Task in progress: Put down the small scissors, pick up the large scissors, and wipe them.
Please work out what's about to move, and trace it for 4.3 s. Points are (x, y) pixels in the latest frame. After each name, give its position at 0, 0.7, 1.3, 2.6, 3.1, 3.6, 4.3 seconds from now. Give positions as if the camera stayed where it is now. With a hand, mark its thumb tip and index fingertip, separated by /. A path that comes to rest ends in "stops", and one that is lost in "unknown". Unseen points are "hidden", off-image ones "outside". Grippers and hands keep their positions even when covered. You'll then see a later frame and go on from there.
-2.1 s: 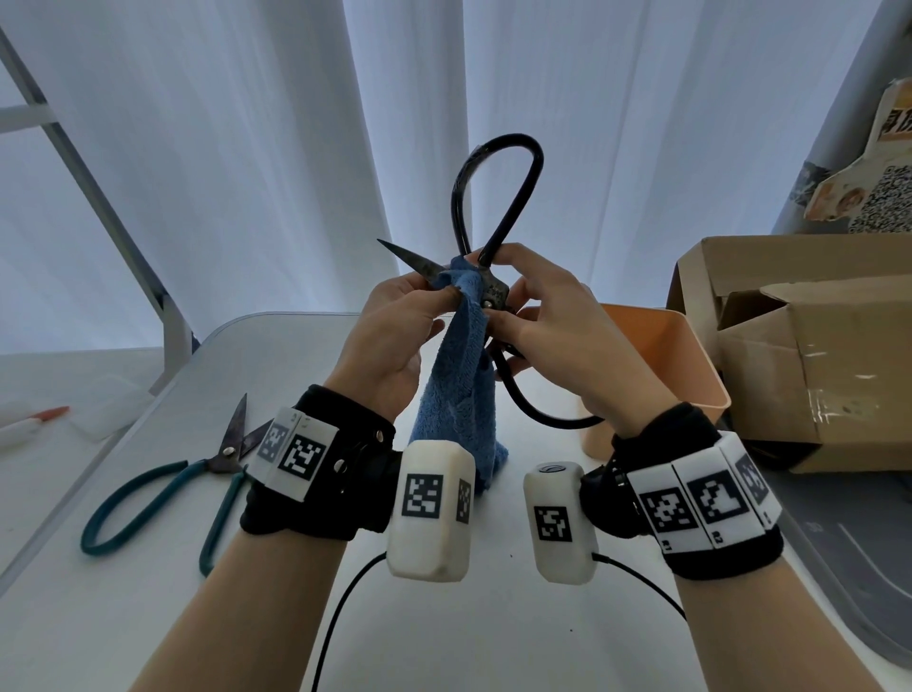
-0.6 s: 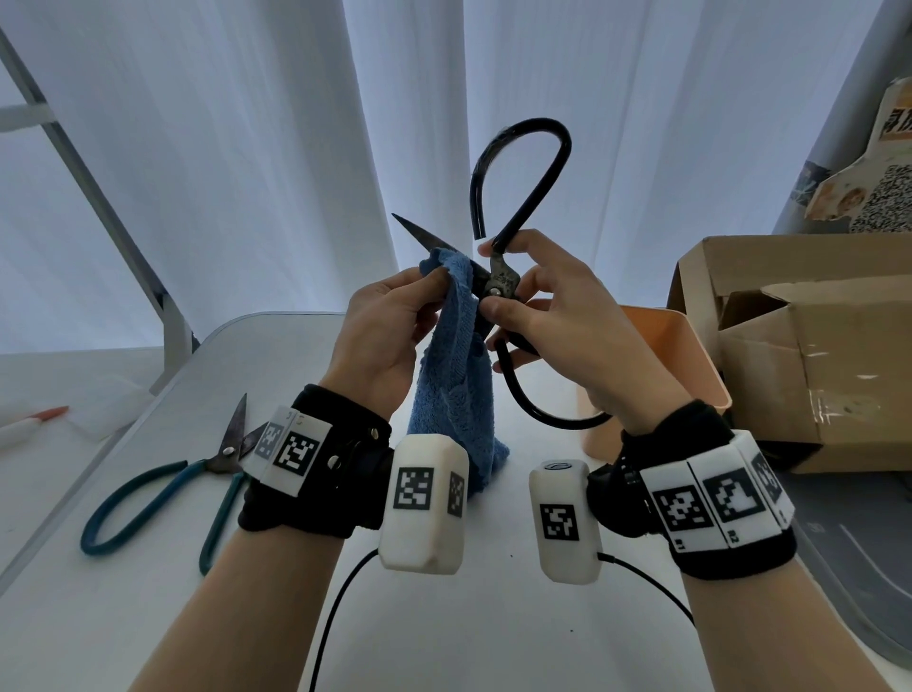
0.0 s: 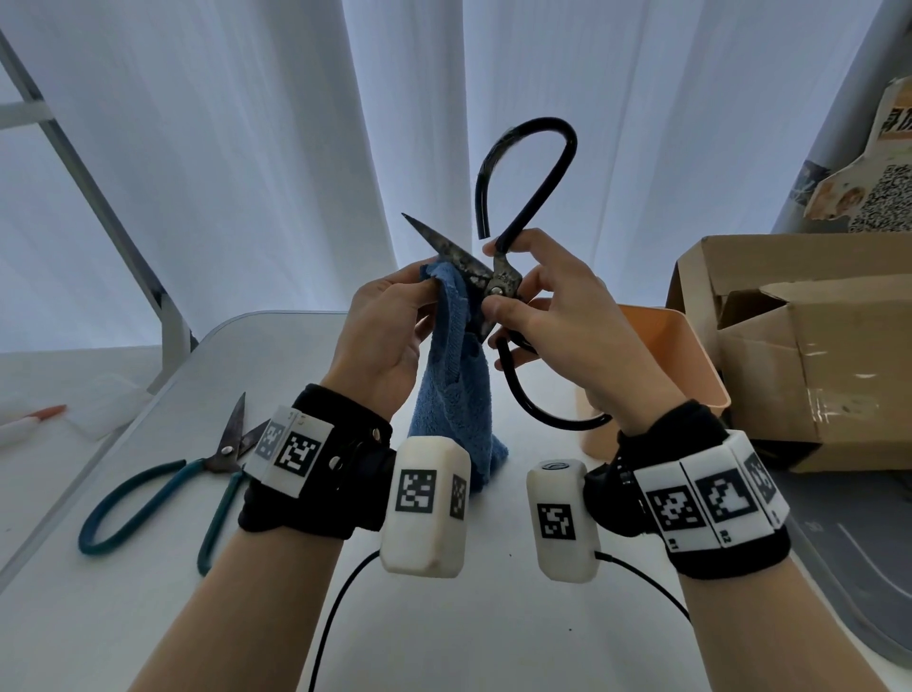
large black-handled scissors: (503, 280) (487, 287) (493, 291) (489, 301) (510, 432) (534, 472) (544, 470)
blue cloth: (453, 377) (453, 370) (464, 380) (457, 389) (474, 517) (505, 580) (511, 583)
left hand: (447, 291)/(467, 273) (440, 272)/(442, 266) (460, 290)/(457, 280) (439, 297)/(432, 283) (449, 413)/(431, 399) (487, 471)/(467, 444) (500, 475)/(476, 448)
right hand: (488, 299)/(486, 252) (474, 310)/(469, 260) (478, 312)/(476, 270) (471, 322)/(466, 279) (495, 451)/(486, 403) (523, 494)/(508, 444) (535, 494)/(515, 446)

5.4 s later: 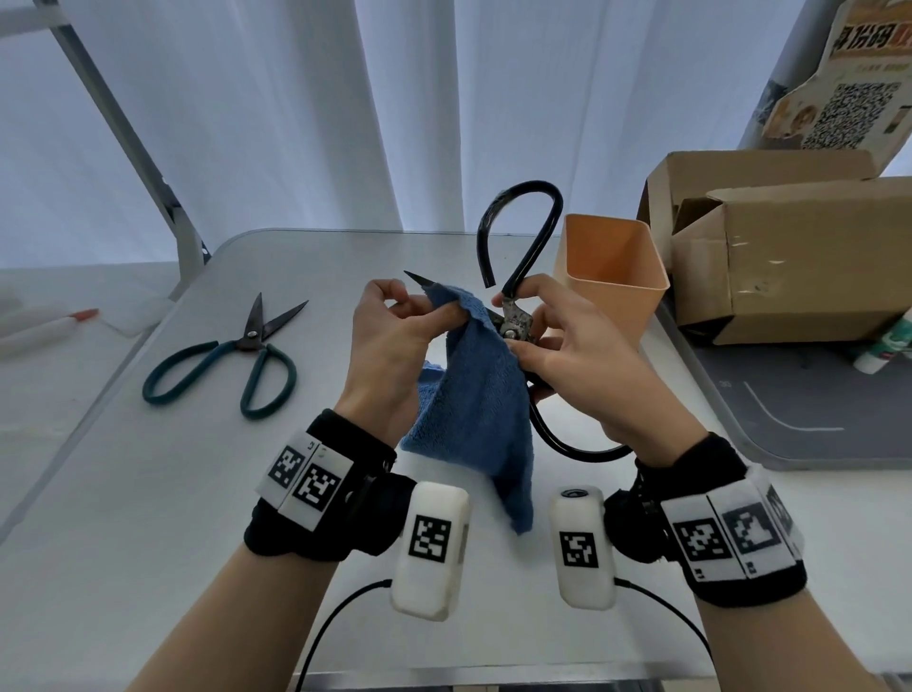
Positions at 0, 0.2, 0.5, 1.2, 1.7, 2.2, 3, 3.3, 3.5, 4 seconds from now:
large black-handled scissors: (514, 324) (517, 324) (516, 325) (512, 326) (508, 324) (504, 320) (509, 312) (505, 314) (508, 319) (549, 294)
blue cloth: (475, 402) (469, 395) (466, 392) (455, 385) (477, 392) (464, 385) (479, 390) (473, 387) (465, 382) (446, 350)
left hand: (461, 306)/(413, 291) (440, 309)/(409, 291) (446, 300)/(403, 286) (411, 284)/(387, 279) (468, 302)/(446, 294) (447, 286)/(415, 283) (478, 302)/(443, 302) (464, 297)/(423, 294) (443, 292)/(402, 288) (384, 266)/(359, 267)
right hand: (497, 338)/(497, 303) (501, 342)/(501, 305) (497, 341)/(499, 305) (495, 345)/(495, 306) (494, 338)/(503, 313) (488, 334)/(498, 306) (495, 331)/(501, 306) (489, 328)/(499, 304) (487, 335)/(503, 307) (524, 304)/(543, 277)

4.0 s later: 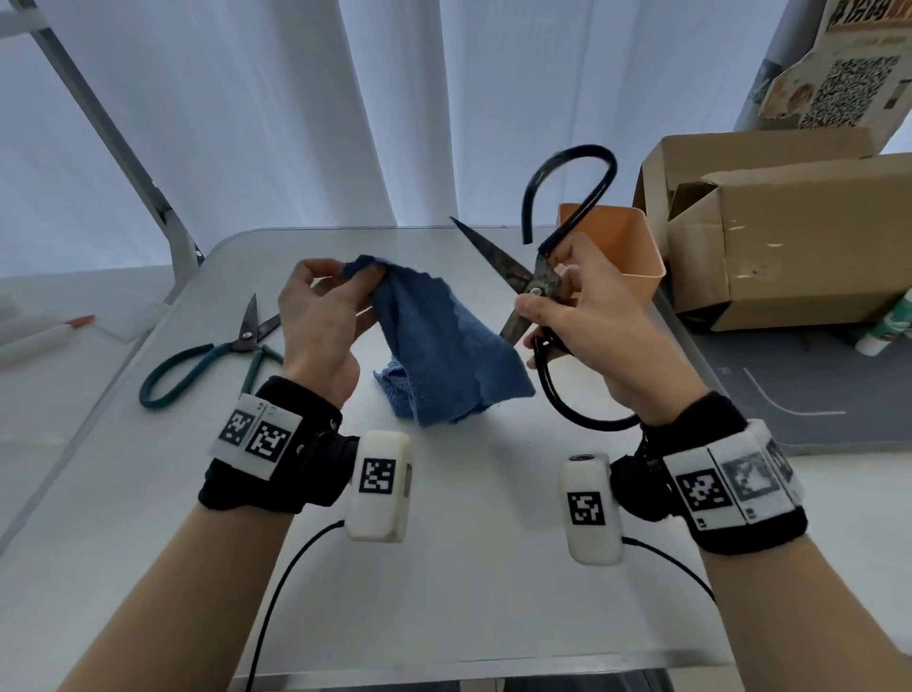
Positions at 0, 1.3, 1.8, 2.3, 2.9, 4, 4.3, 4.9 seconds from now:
large black-handled scissors: (542, 285) (513, 274) (500, 282) (498, 286) (500, 303) (525, 315) (515, 311) (516, 307)
blue cloth: (440, 345) (458, 335) (467, 368) (449, 339) (459, 355) (399, 297) (442, 351) (431, 350)
left hand: (374, 263)/(350, 264) (427, 249)/(438, 254) (469, 289)/(480, 299) (456, 265)/(475, 267) (470, 293)/(486, 297) (379, 205)/(364, 200) (472, 269)/(478, 273) (464, 296)/(471, 289)
right hand: (517, 296)/(535, 268) (489, 281)/(509, 263) (472, 296)/(495, 272) (482, 302)/(499, 271) (479, 318)/(496, 287) (504, 330)/(520, 303) (489, 324)/(505, 300) (495, 321)/(515, 301)

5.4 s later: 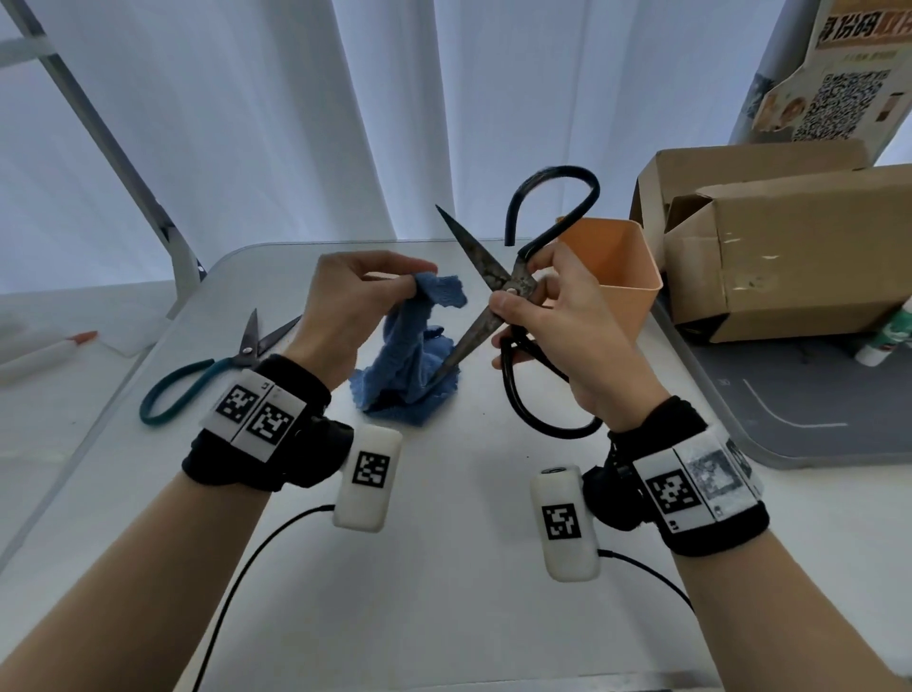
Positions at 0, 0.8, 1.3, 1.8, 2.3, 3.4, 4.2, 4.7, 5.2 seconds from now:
large black-handled scissors: (517, 287) (497, 296) (495, 296) (496, 311) (522, 324) (510, 241) (443, 244) (443, 212) (532, 220)
blue cloth: (408, 354) (435, 357) (439, 353) (432, 346) (400, 340) (404, 372) stops
left hand: (413, 283)/(430, 268) (469, 296)/(445, 291) (470, 294)/(430, 285) (448, 281)/(402, 284) (358, 247)/(337, 252) (470, 291)/(481, 288) (388, 267)/(405, 267) (430, 257)/(428, 253) (469, 229)/(485, 254)
right hand: (492, 294)/(516, 278) (473, 310)/(495, 287) (479, 314)/(496, 285) (478, 327)/(496, 300) (499, 336)/(516, 312) (504, 230)/(523, 229) (548, 243)/(541, 267) (502, 277)/(492, 302) (613, 239)/(599, 268)

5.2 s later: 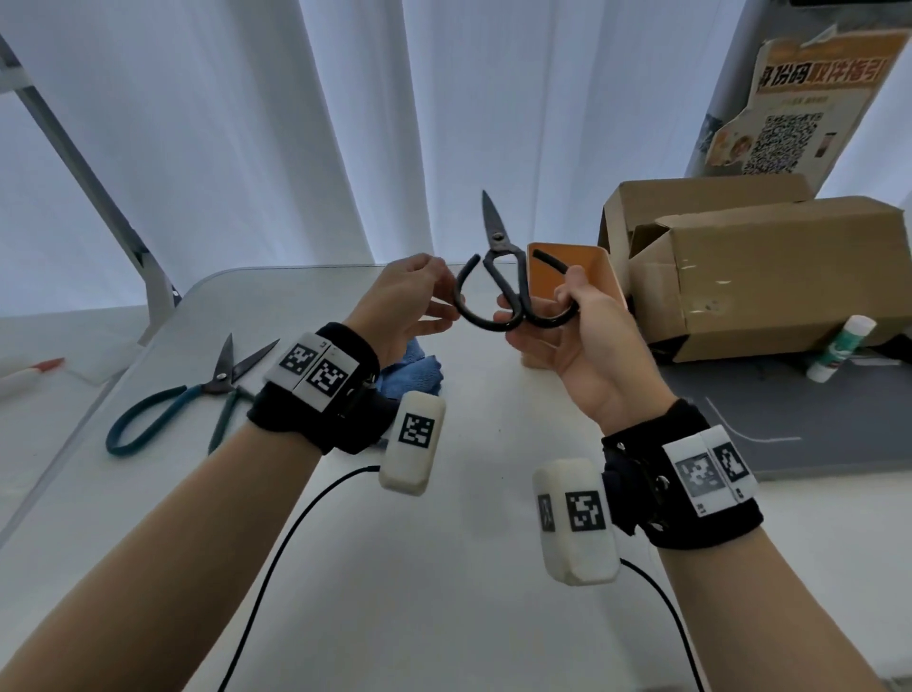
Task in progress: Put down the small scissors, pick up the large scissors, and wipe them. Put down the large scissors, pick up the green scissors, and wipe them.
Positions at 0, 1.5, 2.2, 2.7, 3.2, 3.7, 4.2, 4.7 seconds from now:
large black-handled scissors: (502, 248) (566, 295) stops
green-handled scissors: (221, 384) (221, 384) (221, 384) (217, 387) (240, 357) (290, 274) (374, 282) (413, 240)
left hand: (442, 257)/(457, 281) (465, 291)/(463, 309) (216, 391)/(219, 377) (195, 408)/(185, 363) (239, 371)/(242, 370) (298, 303)/(319, 284) (351, 290)/(366, 289) (341, 250)/(378, 252)
right hand: (576, 267)/(564, 294) (508, 315)/(510, 326) (323, 351)/(319, 355) (343, 350)/(342, 354) (335, 354)/(326, 360) (352, 296)/(350, 305) (443, 276)/(436, 290) (469, 259)/(458, 271)

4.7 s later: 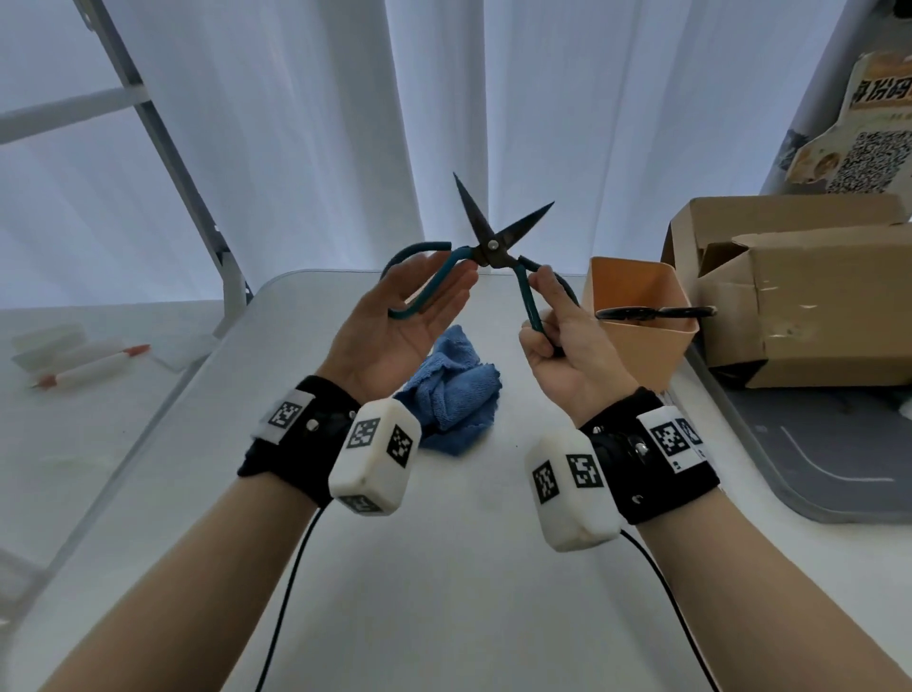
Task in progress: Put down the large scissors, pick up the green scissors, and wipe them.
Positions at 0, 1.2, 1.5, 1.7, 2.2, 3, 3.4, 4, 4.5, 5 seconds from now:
blue cloth: (450, 392) (450, 392) (451, 387) (453, 377) (499, 350) (512, 330) (509, 337) (513, 339) stops
green-handled scissors: (493, 251) (426, 277) (436, 261) (443, 248) (453, 208) (482, 258) (478, 258) (482, 264) stops
left hand: (422, 258)/(450, 261) (413, 272)/(413, 274) (427, 256)/(427, 258) (432, 242)/(432, 242) (442, 198)/(446, 199) (478, 249)/(487, 253) (479, 243)/(486, 245) (485, 249)/(489, 249) (484, 245)/(488, 245) (485, 253)/(486, 250)
right hand: (540, 272)/(528, 283) (466, 426)/(460, 421) (465, 455)/(465, 437) (462, 401)/(459, 402) (543, 238)/(529, 239) (523, 239)/(512, 249) (492, 266)/(490, 270) (494, 276)/(498, 275) (494, 267)/(502, 273) (511, 276)/(512, 273)

